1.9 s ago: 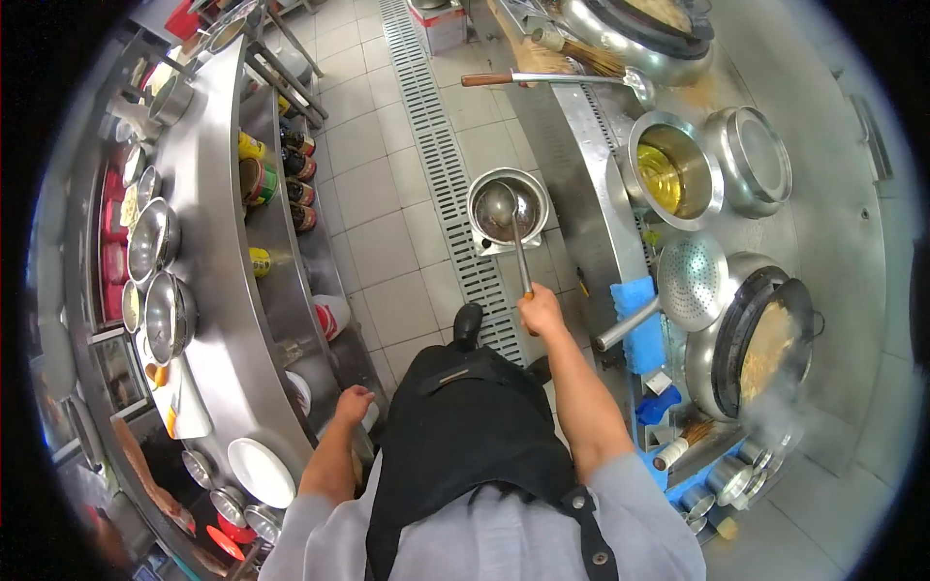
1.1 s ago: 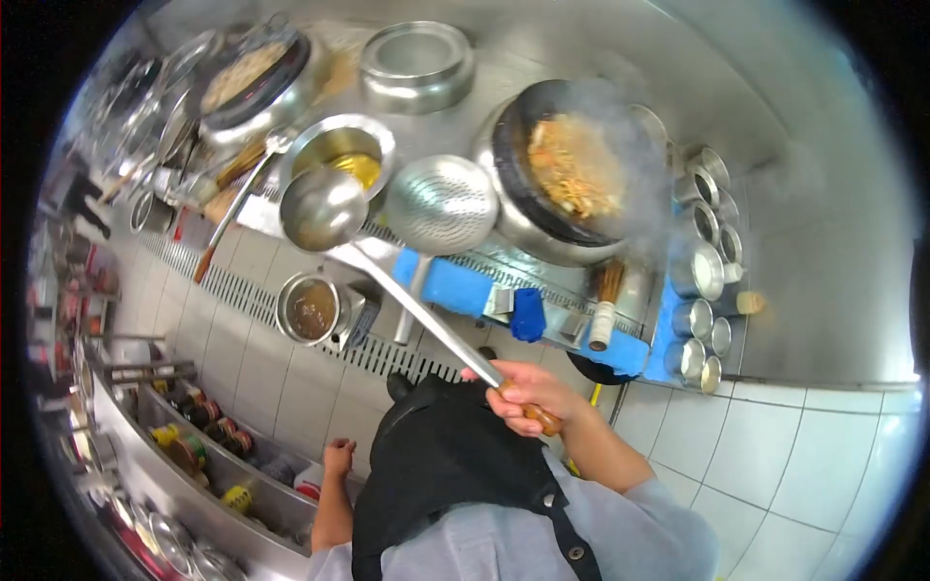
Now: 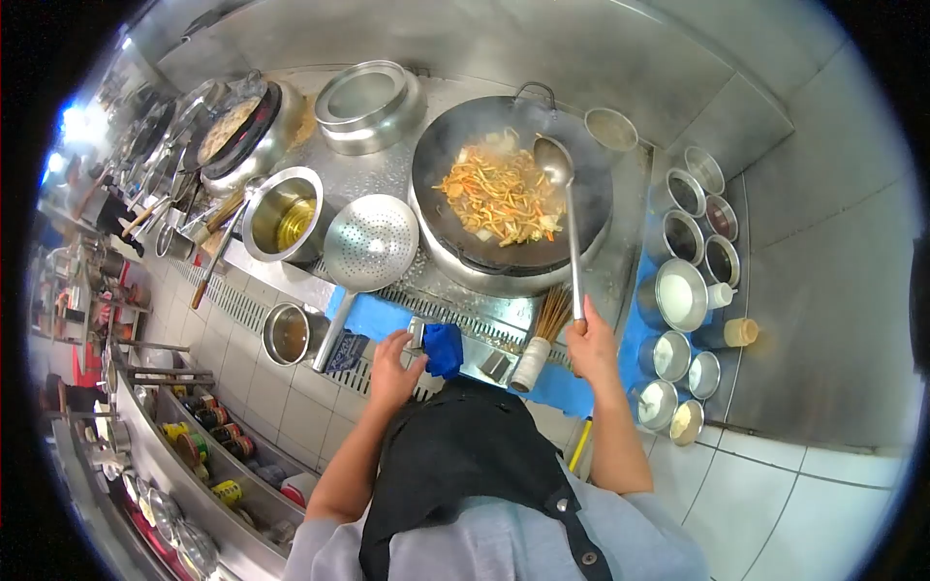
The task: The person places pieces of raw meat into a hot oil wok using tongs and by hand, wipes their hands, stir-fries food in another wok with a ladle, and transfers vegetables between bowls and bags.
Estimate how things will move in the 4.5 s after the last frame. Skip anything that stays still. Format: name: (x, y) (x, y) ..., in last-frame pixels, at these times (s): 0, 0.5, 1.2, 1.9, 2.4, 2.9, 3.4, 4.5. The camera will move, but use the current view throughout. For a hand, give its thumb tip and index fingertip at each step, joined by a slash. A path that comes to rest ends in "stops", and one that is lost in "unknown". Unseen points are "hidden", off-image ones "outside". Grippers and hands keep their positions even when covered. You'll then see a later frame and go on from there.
long steel ladle with wooden grip: (571, 215) (518, 198) (512, 237) (548, 212) (541, 191) (506, 303) (503, 268) (549, 210)
dark blue cloth: (442, 349) (457, 352) (443, 313) (434, 316) (465, 269) (458, 295) (448, 300) (462, 263)
black wok with stir-fried noodles: (510, 184) (510, 184) (510, 184) (510, 184) (509, 184) (502, 202) (494, 204) (496, 185)
left hand: (421, 359)/(404, 336) (455, 357)/(447, 332) (418, 280)/(443, 288) (429, 297)/(438, 299) (454, 235)/(469, 255) (456, 282)/(457, 283) (445, 290)/(449, 287) (462, 248)/(467, 252)
right hand: (568, 332)/(580, 299) (574, 288)/(567, 250) (525, 370)/(540, 325) (509, 325)/(541, 292) (524, 290)/(542, 255) (550, 452)/(555, 399) (517, 414)/(526, 366) (516, 310)/(546, 282)

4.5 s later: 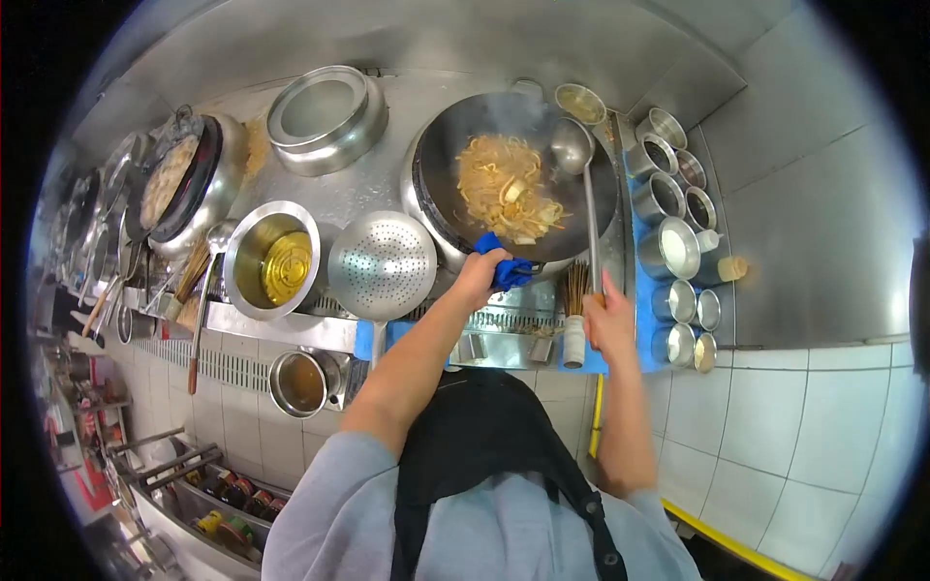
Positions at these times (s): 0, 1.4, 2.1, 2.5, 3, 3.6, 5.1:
long steel ladle with wooden grip: (590, 203) (555, 228) hidden hidden hidden hidden hidden
dark blue cloth: (506, 266) (496, 351) hidden hidden hidden hidden hidden
black wok with stir-fried noodles: (514, 182) (525, 205) hidden hidden hidden hidden hidden
left hand: (505, 252)/(507, 253) (487, 486)/(477, 494) (559, 535)/(555, 533) (605, 505)/(601, 502) (592, 549)/(593, 548) (587, 575)/(598, 574) outside
right hand: (584, 300)/(597, 268) (631, 294)/(613, 268) (491, 530)/(479, 537) (499, 567)/(490, 569) (513, 536)/(503, 534) outside outside

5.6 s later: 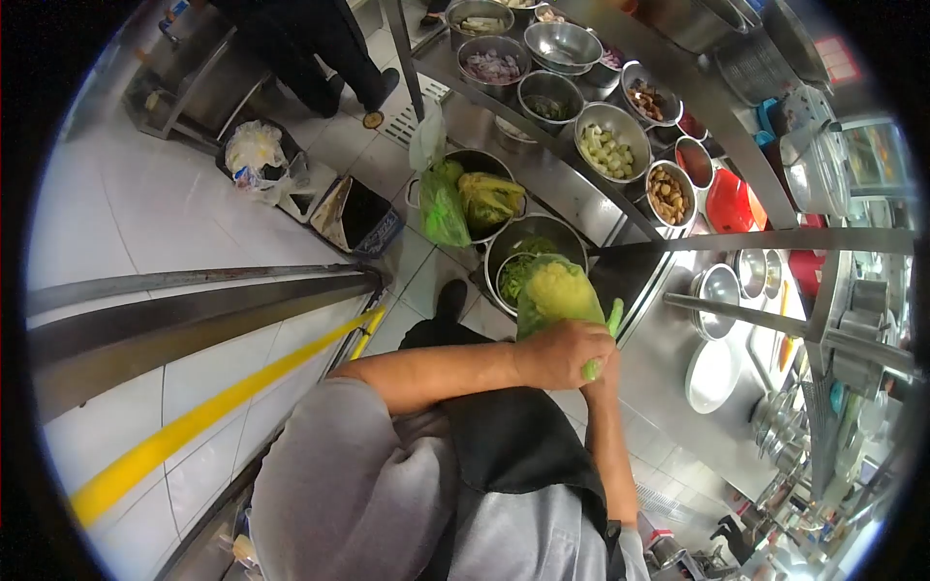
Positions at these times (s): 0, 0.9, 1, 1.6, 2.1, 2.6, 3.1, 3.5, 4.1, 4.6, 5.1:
green bag of napa cabbage: (559, 301) (552, 374) (551, 374) (550, 369) (557, 274) (599, 207) stops
green bag of long green vegetables: (442, 206) (442, 206) (442, 206) (442, 206) (442, 206) (441, 206) (421, 224) (407, 285) (415, 273) (424, 270) (413, 287)
yellow bag of vegetables: (490, 198) (490, 198) (490, 198) (490, 198) (490, 198) (490, 198) (465, 195) (456, 201) (457, 195) (482, 183) (511, 240)
left hand: (599, 368)/(597, 355) (474, 196)/(480, 168) (473, 193)/(480, 167) (470, 192)/(477, 170) (479, 198)/(484, 168) (434, 213)/(415, 185) (392, 236)/(392, 218) (376, 286)/(386, 272) (386, 260)/(398, 253) (396, 257)/(412, 257) (399, 264)/(412, 260)
right hand: (575, 345)/(578, 332) (557, 403)/(568, 393) (556, 402)/(566, 394) (555, 402)/(564, 395) (579, 295)/(584, 293) (590, 237)/(600, 226) (480, 210)/(483, 170) (474, 205)/(481, 177) (476, 209)/(486, 177) (504, 197)/(512, 173) (549, 266)/(551, 245)

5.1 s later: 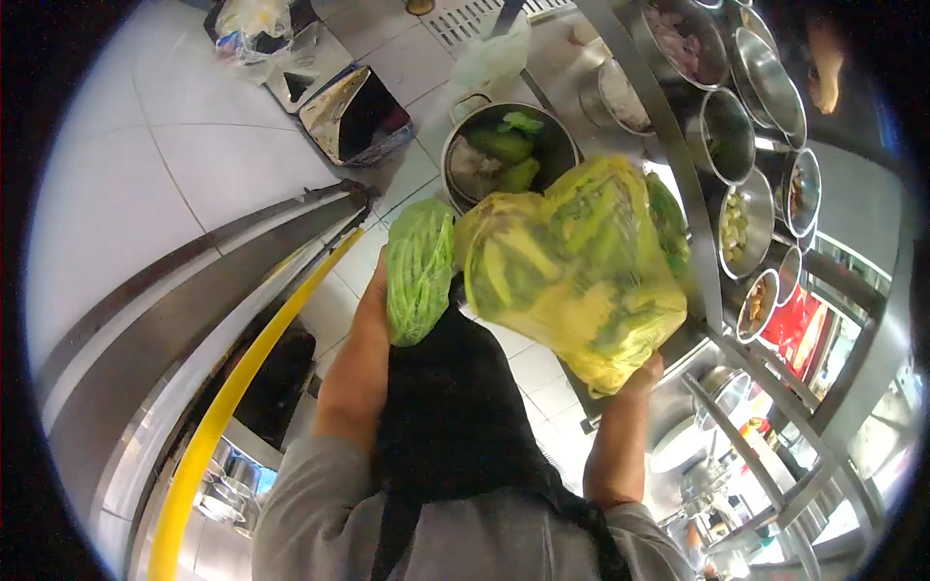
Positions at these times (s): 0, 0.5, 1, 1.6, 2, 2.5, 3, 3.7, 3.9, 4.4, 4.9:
green bag of long green vegetables: (418, 269) (421, 309) (463, 372) (467, 306) (509, 260) (507, 181) (498, 165) (491, 169) stops
yellow bag of vegetables: (575, 272) (569, 366) (575, 426) (580, 450) (579, 448) (570, 430) (580, 430) (591, 408) (585, 405) (593, 426) (595, 416)
left hand: (408, 230)/(426, 228) (435, 281)/(449, 260) (494, 349)/(512, 343) (441, 294)/(458, 280) (497, 251)/(500, 225) (501, 181)/(489, 148) (485, 170)/(477, 150) (575, 324)/(572, 313) (578, 346)/(579, 339) (582, 423)/(599, 377) (554, 353)/(545, 323)
right hand: (617, 345)/(620, 301) (625, 450)/(612, 403) (608, 498)/(604, 447) (599, 516)/(601, 475) (596, 517)/(597, 477) (586, 510)/(588, 468) (595, 510)/(600, 467) (624, 491)/(618, 440) (640, 459)/(623, 433) (626, 491)/(614, 435) (622, 486)/(631, 437)

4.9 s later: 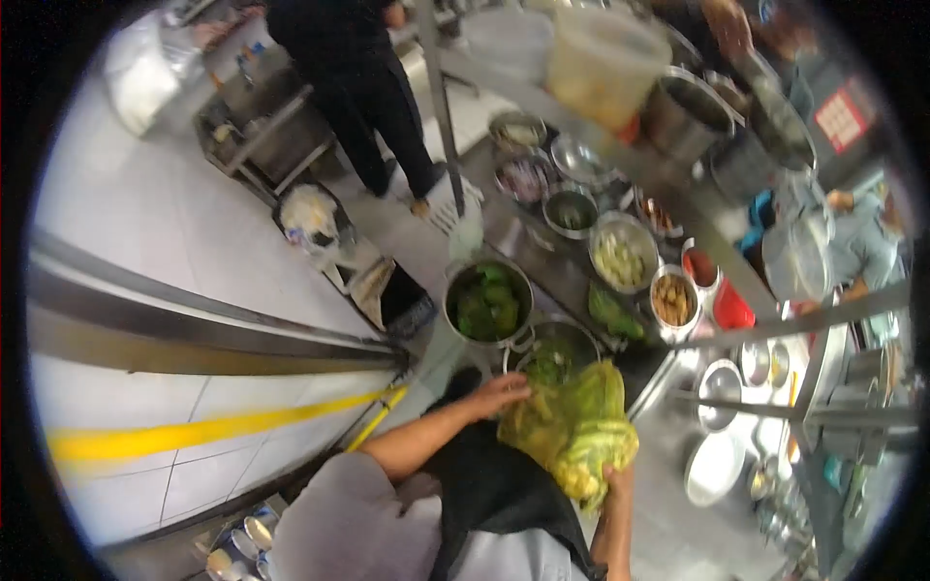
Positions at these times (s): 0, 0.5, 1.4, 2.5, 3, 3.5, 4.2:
yellow bag of vegetables: (574, 431) (551, 393) (541, 383) (493, 287) (490, 303) (494, 310) (494, 310)
left hand: (522, 390)/(520, 380) (392, 421)/(384, 411) (491, 342)/(498, 339) (430, 380)/(428, 383) (408, 404)/(398, 403) (403, 432)/(393, 441) (427, 445)/(419, 446)
right hand: (603, 465)/(609, 436) (577, 424)/(588, 388) (564, 410)/(574, 386) (495, 298)/(524, 276) (493, 317)/(516, 288) (494, 387)/(504, 362) (520, 438)/(527, 419)

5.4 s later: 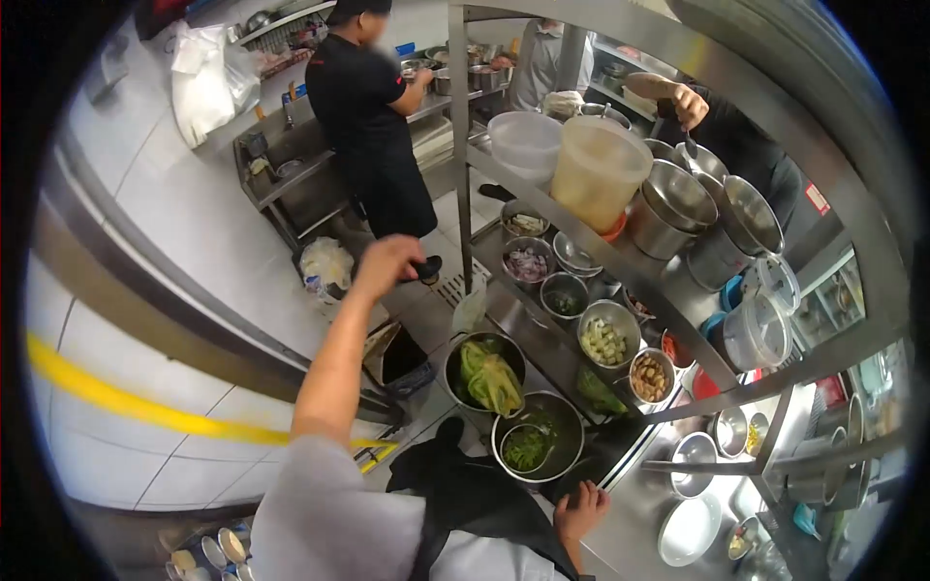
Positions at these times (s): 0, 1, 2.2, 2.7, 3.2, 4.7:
left hand: (408, 261)/(416, 245) (412, 480)/(405, 471) (459, 522)/(463, 511) outside outside outside
right hand: (567, 498)/(581, 484) (568, 506)/(579, 495) outside outside outside outside

